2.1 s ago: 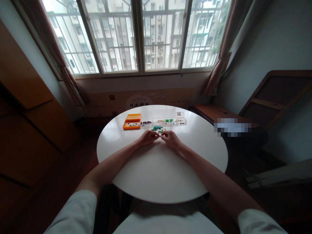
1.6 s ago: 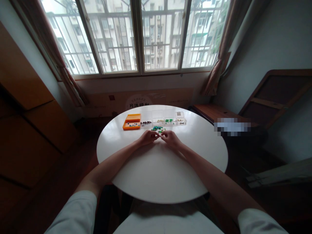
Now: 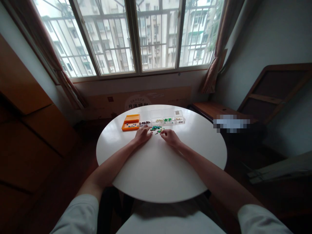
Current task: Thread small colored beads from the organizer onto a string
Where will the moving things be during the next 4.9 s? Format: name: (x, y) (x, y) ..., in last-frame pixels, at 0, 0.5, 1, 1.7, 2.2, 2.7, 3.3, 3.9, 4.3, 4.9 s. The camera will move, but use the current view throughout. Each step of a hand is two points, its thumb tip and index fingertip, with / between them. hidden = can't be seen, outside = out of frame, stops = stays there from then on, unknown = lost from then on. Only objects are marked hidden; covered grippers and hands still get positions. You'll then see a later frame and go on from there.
small bead: hidden hidden (150, 131) (152, 133) (157, 135) stops
left hand: (152, 132)/(153, 127) (149, 132)/(150, 130) (150, 133)/(150, 131) (152, 134)/(152, 134) (158, 137)/(157, 137) stops

